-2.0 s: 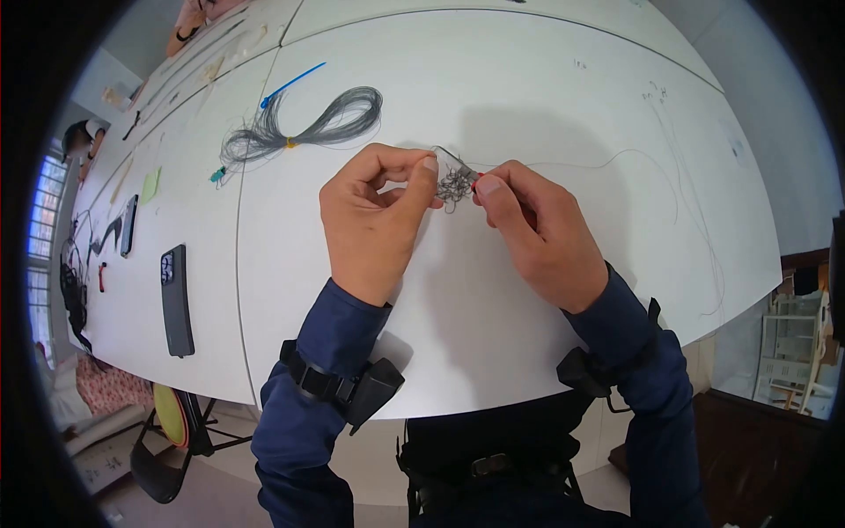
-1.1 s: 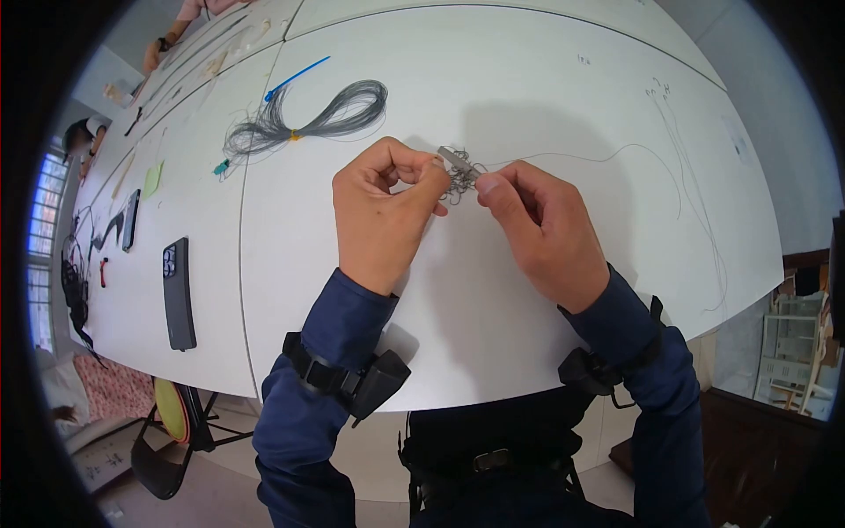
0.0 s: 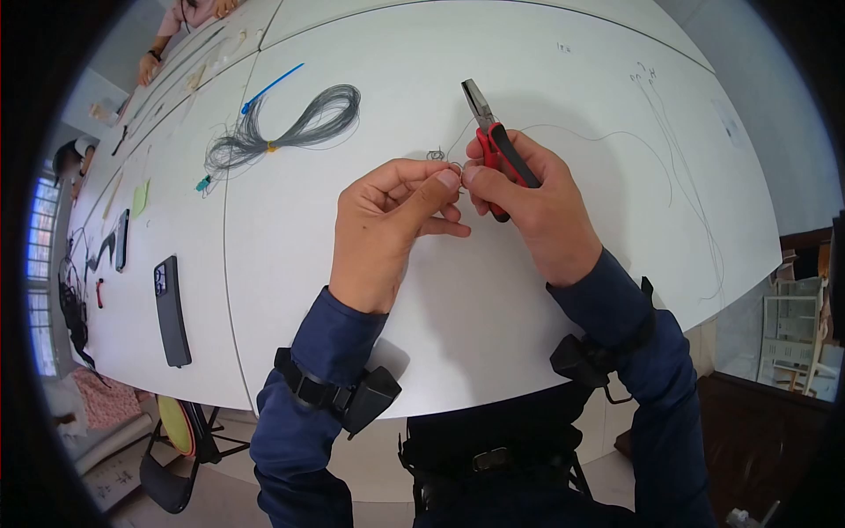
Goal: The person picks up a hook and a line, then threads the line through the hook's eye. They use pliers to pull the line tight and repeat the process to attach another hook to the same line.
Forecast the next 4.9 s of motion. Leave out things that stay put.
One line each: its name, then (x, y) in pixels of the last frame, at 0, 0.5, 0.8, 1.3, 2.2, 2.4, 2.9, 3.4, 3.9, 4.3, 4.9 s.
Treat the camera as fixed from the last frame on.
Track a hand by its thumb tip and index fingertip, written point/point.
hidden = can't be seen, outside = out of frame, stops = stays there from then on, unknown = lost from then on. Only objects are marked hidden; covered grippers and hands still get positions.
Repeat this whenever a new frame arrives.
red-handled pliers: (495, 143) (496, 142) (498, 144) (500, 143) (518, 250) (518, 253) (525, 258) stops
thin fishing line with tied hook: (598, 137) (598, 136) (598, 136) (597, 135) (512, 145) (529, 137) (562, 179) (645, 227) (711, 183) (685, 197) (686, 177)
left hand: (449, 179)/(457, 171) (433, 173)/(453, 177) (434, 173)/(454, 178) (433, 177)/(455, 174) (385, 151)/(399, 155) (422, 174)/(432, 172) (462, 201)/(461, 202) (480, 217)/(483, 226) (431, 174)/(449, 170) (437, 183)/(451, 176) (361, 159)/(379, 143)
right hand: (471, 171)/(469, 159) (472, 173)/(468, 160) (472, 173)/(466, 164) (470, 171)/(470, 162) (523, 275)/(532, 242) (524, 276)/(535, 219) (731, 201)/(711, 214) unknown

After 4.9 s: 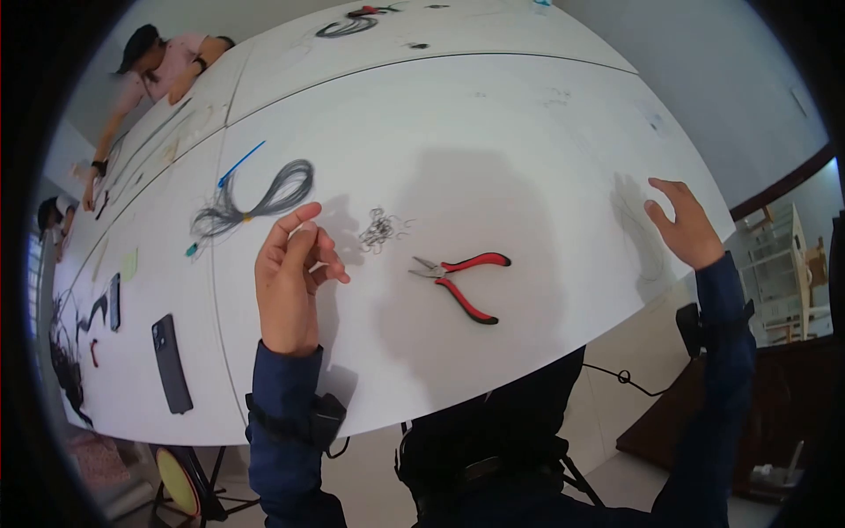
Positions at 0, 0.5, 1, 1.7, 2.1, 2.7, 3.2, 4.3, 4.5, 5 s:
thin gray fishing line strand: hidden hidden hidden hidden hidden (305, 175) (315, 154) (381, 152) (393, 178) (465, 120)
left hand: (311, 223)/(323, 209) (252, 239)/(245, 209) (260, 232)/(244, 208) (258, 231)/(248, 205) (259, 230)/(251, 205) (259, 229)/(251, 203) (260, 228)/(251, 202) (322, 183)/(344, 192) (284, 182)/(300, 186) (378, 201)/(380, 199)
right hand: (651, 205)/(653, 181) (457, 294)/(455, 247) (354, 209)/(367, 206) (311, 185)/(326, 181) (309, 178)/(324, 182) (309, 170)/(321, 175) (331, 139)/(336, 147) (401, 217)/(403, 206) (474, 181)/(475, 171) (371, 164)/(373, 163)

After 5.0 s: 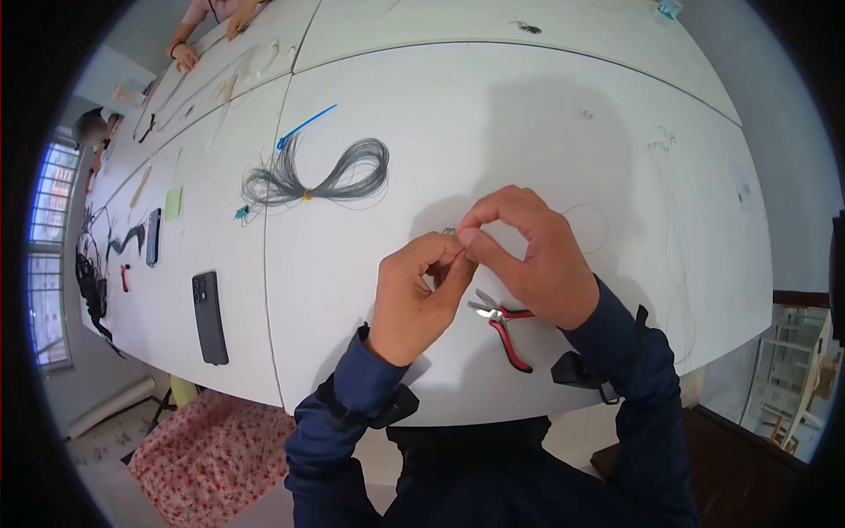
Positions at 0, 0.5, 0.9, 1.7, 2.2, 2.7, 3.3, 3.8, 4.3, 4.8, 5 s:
thin gray fishing line strand: (585, 206) (535, 219) (604, 204) (572, 224) (573, 225) (570, 226) (573, 228) stops
small metal fishhook: hidden (435, 264) (430, 260) (436, 246) (436, 241) (437, 240) (438, 236) (443, 238) (441, 235) (442, 237) (449, 246)
left hand: (467, 256)/(469, 252) (425, 269)/(433, 254) (421, 258)/(420, 236) (425, 243)/(430, 239) (422, 240)/(429, 234) (432, 253)/(428, 232) (423, 239)/(435, 235) (433, 243)/(444, 239) (427, 237)/(439, 233) (428, 239)/(437, 238) (444, 250)/(444, 251)
right hand: (474, 234)/(474, 222) (527, 169)/(518, 177) (503, 190)/(497, 197) (450, 248)/(450, 246) (450, 247)/(450, 243) (453, 245)/(455, 245) (453, 236)/(453, 242) (453, 240)/(451, 243) (451, 241)/(451, 251) (458, 236)/(451, 233) (465, 240)/(454, 228)

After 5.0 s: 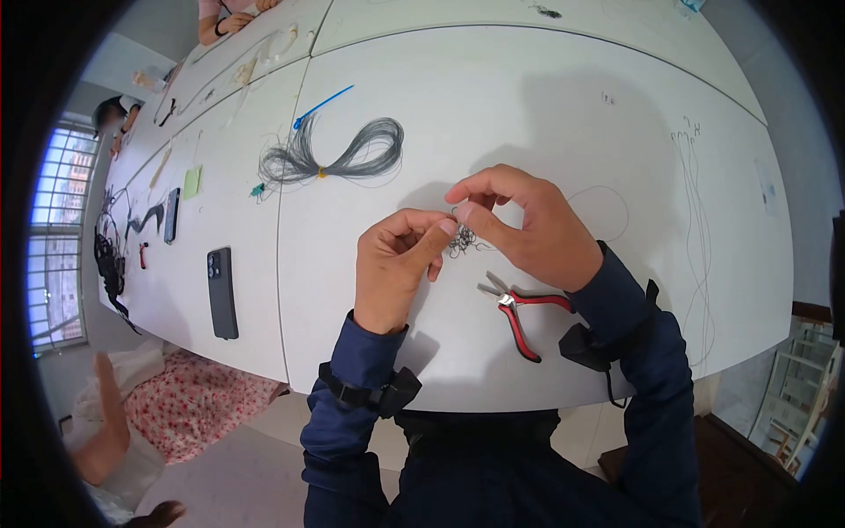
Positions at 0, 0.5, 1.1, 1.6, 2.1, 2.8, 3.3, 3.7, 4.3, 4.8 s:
thin gray fishing line strand: (588, 205) (584, 207) (590, 199) (587, 204) (582, 203) (434, 281) (408, 340) (465, 307) (507, 322) (521, 337)
small metal fishhook: (456, 222) (464, 237) (454, 209) (463, 230) (459, 230) hidden hidden hidden (490, 328) (506, 335)
left hand: (450, 226)/(451, 228) (458, 238)/(458, 234) (438, 220)/(445, 207) (454, 228)/(466, 237) (450, 230)/(462, 239) (366, 262)/(388, 268) (302, 291)/(317, 300) (343, 289)/(351, 298) (470, 335)/(478, 331) (494, 334)/(499, 330)
right hand: (470, 215)/(460, 203) (465, 226)/(468, 224) (468, 212)/(469, 216) (467, 218)/(465, 221) (464, 215)/(461, 217) (531, 189)/(502, 186) (499, 362)/(486, 359) (659, 243)/(645, 207) (547, 312)/(527, 280) (561, 315)/(533, 288)

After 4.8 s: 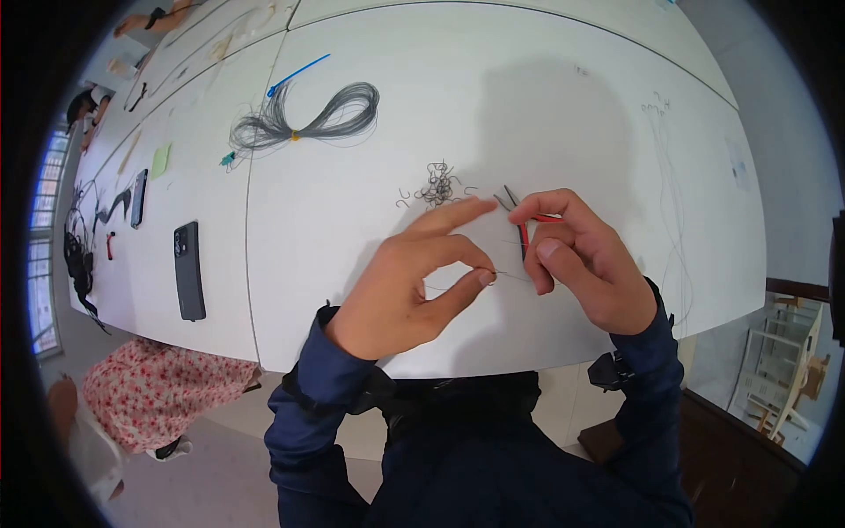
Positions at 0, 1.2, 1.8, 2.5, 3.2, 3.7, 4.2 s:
thin gray fishing line strand: (510, 273) (506, 308) stops
small metal fishhook: (494, 273) (473, 251) (475, 251) (474, 251) (470, 251) (475, 250) (468, 242)
left hand: (480, 274)/(486, 269) (457, 261)/(453, 254) (463, 260)/(456, 253) (458, 254)/(459, 249) (456, 255)/(461, 235) (457, 260)/(463, 248) (452, 255)/(452, 248)
right hand: (551, 246)/(519, 222) (502, 250)/(507, 251) (502, 249)/(508, 250) (494, 242)/(500, 245) (484, 246)/(486, 257) (484, 244)/(487, 256) (485, 247)/(484, 247)

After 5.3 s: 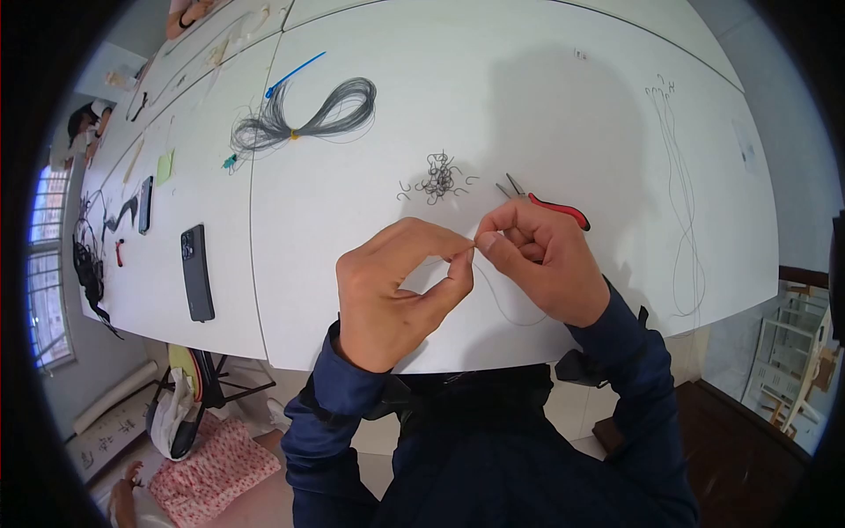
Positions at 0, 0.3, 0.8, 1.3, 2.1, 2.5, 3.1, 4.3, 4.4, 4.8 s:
thin gray fishing line strand: (504, 313) (499, 313) (498, 270) (476, 258) (475, 255) (505, 269) (466, 259) (486, 261) stops
small metal fishhook: (473, 243) (470, 219) (476, 225) (467, 214) (468, 211) (483, 227) (461, 211) (472, 206) stops
left hand: (457, 257)/(460, 249) (455, 236)/(452, 226) (458, 237)/(460, 225) (449, 226)/(446, 218) (452, 224)/(448, 216) (459, 237)/(464, 228) (442, 226)/(444, 216) (458, 223)/(455, 212) (461, 223)/(458, 210) (464, 222)/(464, 206)
right hand: (484, 242)/(482, 242) (480, 237)/(484, 229) (487, 217)/(490, 207) (485, 240)/(487, 232) (485, 246)/(488, 237) (484, 211)/(488, 201) (480, 241)/(482, 235) (486, 196)/(471, 205) (487, 194)/(472, 204) (491, 193)/(479, 205)

